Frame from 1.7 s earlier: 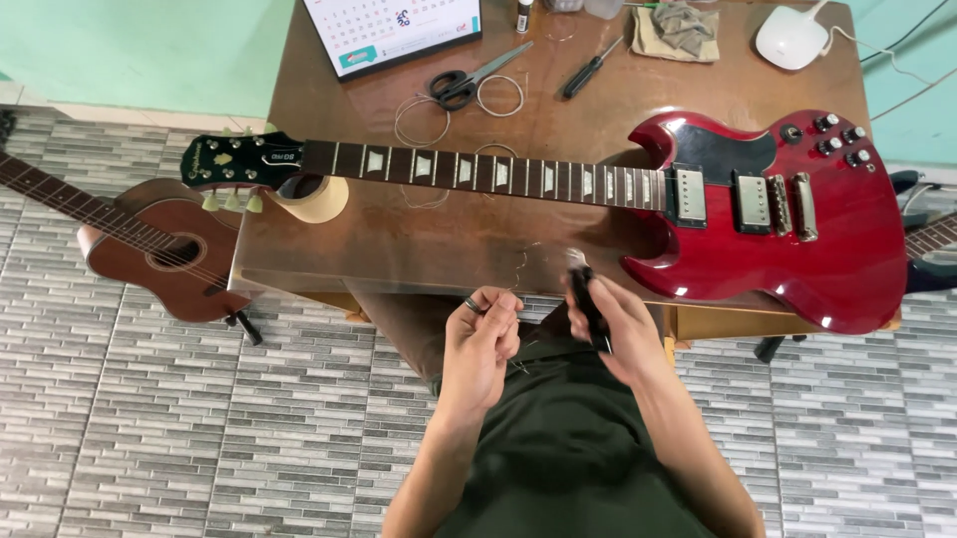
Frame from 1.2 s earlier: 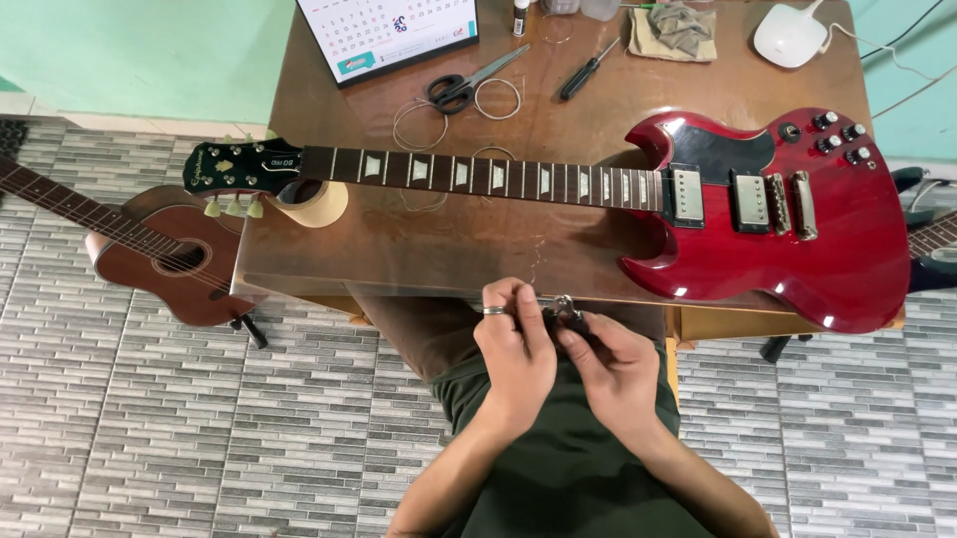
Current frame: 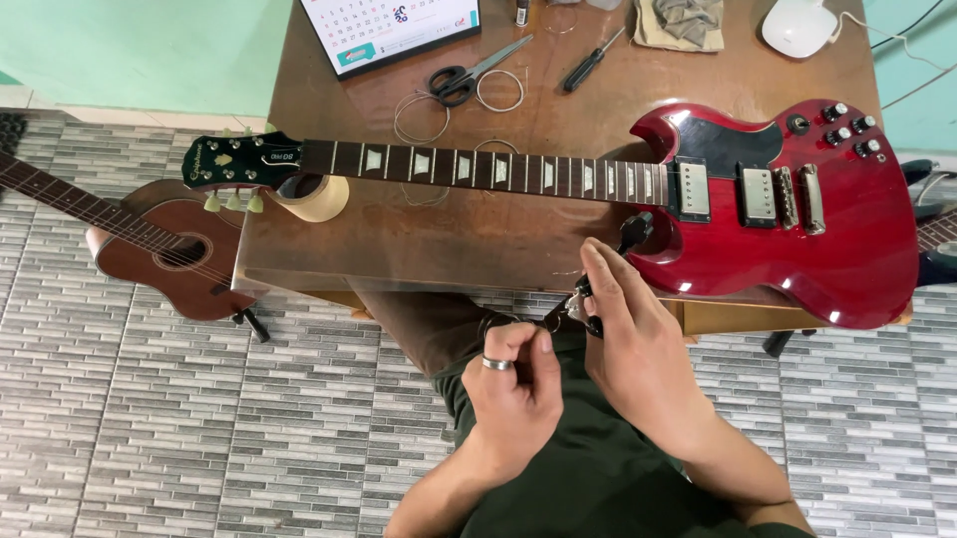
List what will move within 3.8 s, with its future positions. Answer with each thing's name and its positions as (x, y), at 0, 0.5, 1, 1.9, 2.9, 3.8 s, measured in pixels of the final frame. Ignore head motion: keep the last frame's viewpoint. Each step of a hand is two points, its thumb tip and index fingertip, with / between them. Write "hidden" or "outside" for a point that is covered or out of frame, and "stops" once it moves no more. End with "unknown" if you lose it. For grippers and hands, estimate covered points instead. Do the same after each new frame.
black string cutter pliers: (588, 306) (584, 307) (587, 305) (553, 212) (562, 217) (562, 217)
thin metal guitar string: (547, 323) (549, 327) (510, 308) (453, 280) (699, 253) hidden
left hand: (540, 338)/(533, 339) (546, 335)/(542, 339) (530, 326)/(532, 328) (353, 206)/(361, 205) (168, 216)/(186, 212) (222, 128)/(229, 140)
right hand: (611, 314)/(591, 250) (607, 308)/(592, 253) (606, 303)/(593, 253) (538, 240)/(541, 224) (749, 228)/(748, 229) (847, 157)/(844, 164)

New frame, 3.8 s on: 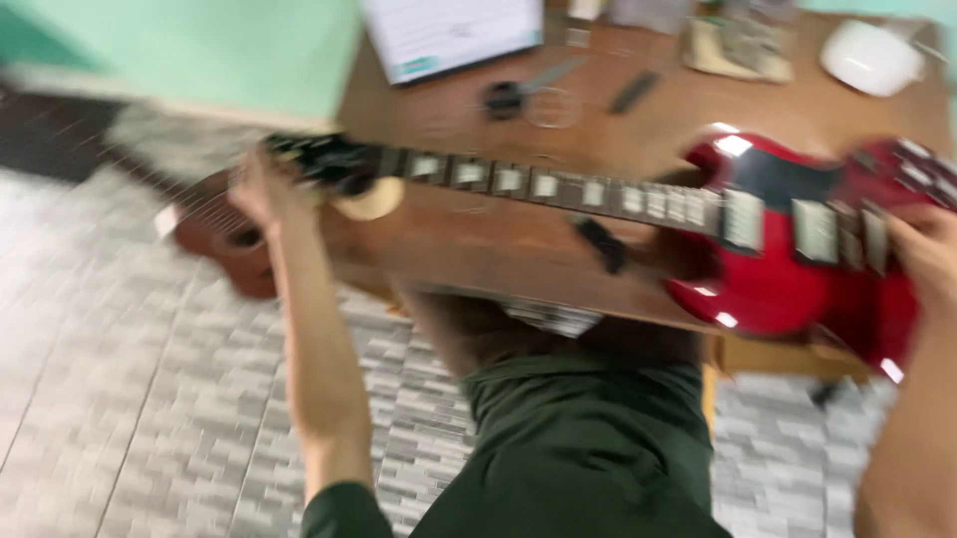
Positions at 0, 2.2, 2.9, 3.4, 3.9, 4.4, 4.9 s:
black string cutter pliers: (600, 244) (600, 244) (600, 244) (566, 247) (569, 302) (588, 453) (596, 360)
thin metal guitar string: hidden (539, 195) (497, 402) (467, 444) (432, 483) (474, 477) (493, 472)
left hand: (259, 145)/(265, 157) (225, 147)/(218, 151) (352, 327)/(366, 328) (464, 349)/(465, 354) (478, 428)/(484, 422) (527, 452)/(533, 441) (532, 374)/(549, 403)

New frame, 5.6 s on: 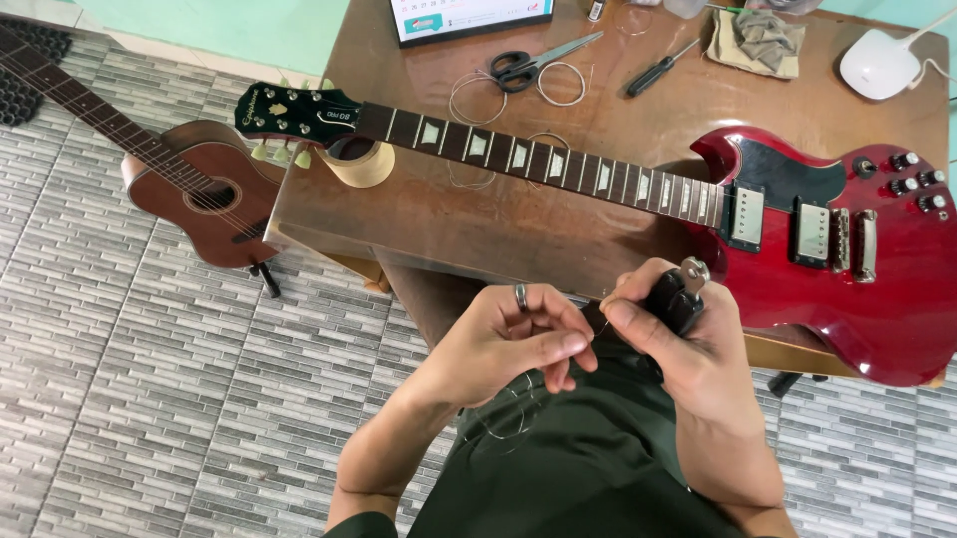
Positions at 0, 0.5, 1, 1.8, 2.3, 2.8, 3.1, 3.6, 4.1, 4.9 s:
black string cutter pliers: (673, 303) (662, 307) (633, 296) (595, 273) hidden hidden hidden hidden (646, 230) (646, 230)
thin metal guitar string: (517, 403) (527, 402) (551, 378) (554, 341) (550, 280) (547, 237) (545, 217) (558, 332) (595, 388) (605, 309)
left hand: (579, 346)/(588, 336) (569, 332)/(575, 332) (582, 326)/(582, 321) (579, 288)/(584, 285) (561, 205)/(561, 208) (589, 183)/(590, 184) (567, 211)/(567, 209) (552, 274)/(559, 272) (593, 361)/(596, 356) (605, 325)/(611, 320)
right hand: (612, 302)/(618, 317) (617, 299)/(616, 279) (620, 293)/(611, 254) (616, 277)/(607, 244) (597, 213)/(596, 217) (598, 218)/(605, 225) (601, 203)/(614, 215) (609, 227)/(616, 214) (615, 374)/(602, 349) (605, 321)/(610, 319)

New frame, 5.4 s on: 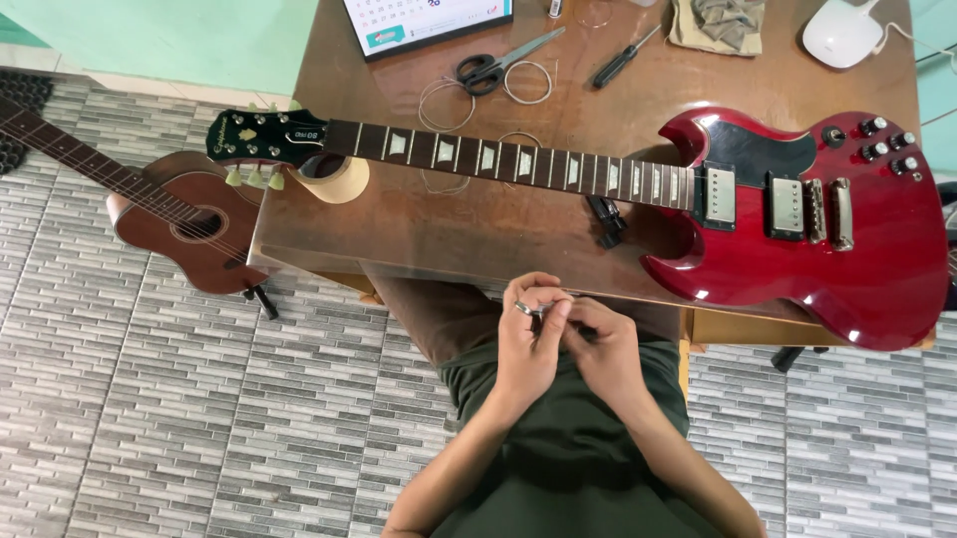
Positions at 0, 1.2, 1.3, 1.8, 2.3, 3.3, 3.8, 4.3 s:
thin metal guitar string: (570, 302) (595, 308) (595, 308) (573, 294) (650, 265) (587, 329) (589, 308) (606, 322)
left hand: (563, 303)/(569, 301) (535, 321)/(545, 326) (529, 322)/(539, 325) (560, 324)/(543, 259) (631, 281)/(639, 254) (578, 296)/(582, 278) (605, 324)/(587, 276) (598, 319)/(599, 320)
right hand: (547, 319)/(547, 313) (800, 254)/(792, 240) (801, 255)/(789, 241) (737, 238)/(724, 227) (685, 227)/(670, 219) (605, 327)/(601, 301) (603, 313)/(607, 308) (604, 332)/(617, 326)

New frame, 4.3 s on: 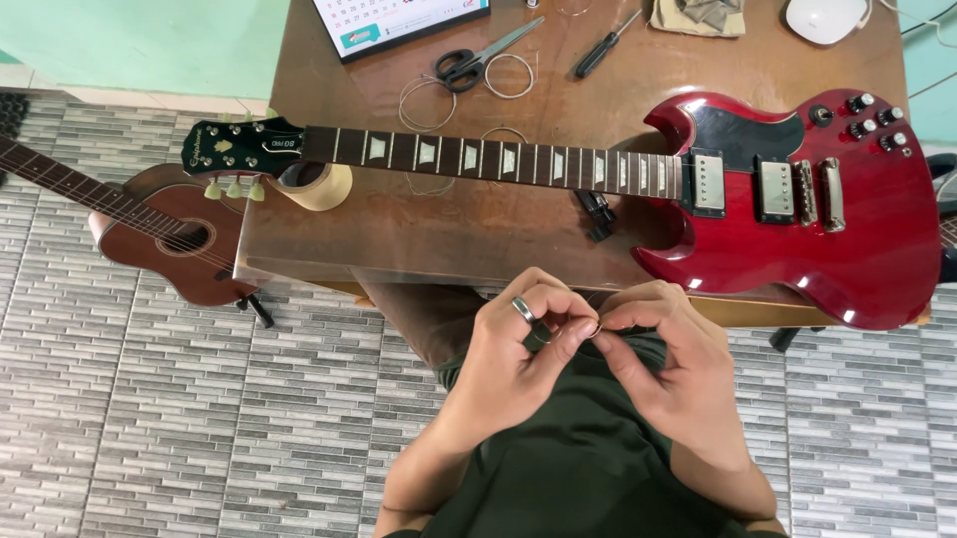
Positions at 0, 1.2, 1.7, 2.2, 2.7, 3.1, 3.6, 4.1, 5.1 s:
black string cutter pliers: (595, 214) (595, 214) (595, 214) (595, 214) (595, 214) (595, 214) (595, 214) (596, 250) (597, 336)
thin metal guitar string: (598, 323) (594, 309) (597, 309) (597, 311) (593, 308) (553, 286) (502, 266) (484, 269) (533, 280)
left hand: (590, 322)/(591, 322) (583, 307)/(589, 316) (586, 310)/(586, 317) (588, 313)/(586, 321) (582, 316)/(582, 323) (534, 293)/(544, 300) (504, 291)/(519, 291) (487, 307)/(504, 306) (533, 319)/(539, 314)
right hand: (598, 333)/(610, 326) (597, 318)/(606, 309) (602, 311)/(604, 311) (600, 310)/(610, 316) (588, 323)/(596, 317) (589, 326)/(574, 323) (582, 271)/(576, 269) (578, 241)/(589, 223) (583, 355)/(577, 334)

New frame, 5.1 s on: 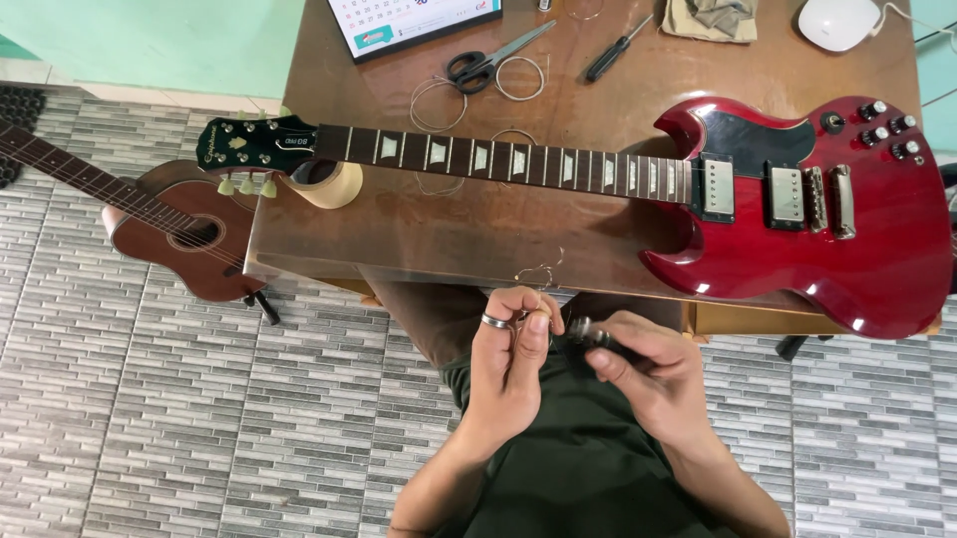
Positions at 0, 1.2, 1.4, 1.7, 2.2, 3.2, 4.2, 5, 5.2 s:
black string cutter pliers: (601, 338) (610, 338) (605, 344) (591, 314) (572, 308) (648, 354) (594, 387) (609, 397) (611, 392)
thin metal guitar string: (538, 281) (506, 275) (548, 295) (562, 291) (557, 296) (518, 305) (571, 321) (580, 341) (583, 336)
left hand: (538, 320)/(543, 315) (500, 294)/(515, 296) (539, 302)/(551, 302) (548, 311)/(558, 312) (552, 316)/(558, 308) (544, 347)/(552, 346) (560, 352)/(555, 352) (567, 379)/(568, 373) (568, 371)/(566, 371)
right hand: (586, 357)/(581, 336) (581, 359)/(595, 325) (591, 356)/(590, 324) (584, 331)/(607, 292) (572, 325)/(575, 313) (639, 375)/(662, 382) (581, 425)/(604, 417) (596, 430)/(608, 424) (594, 425)/(607, 422)

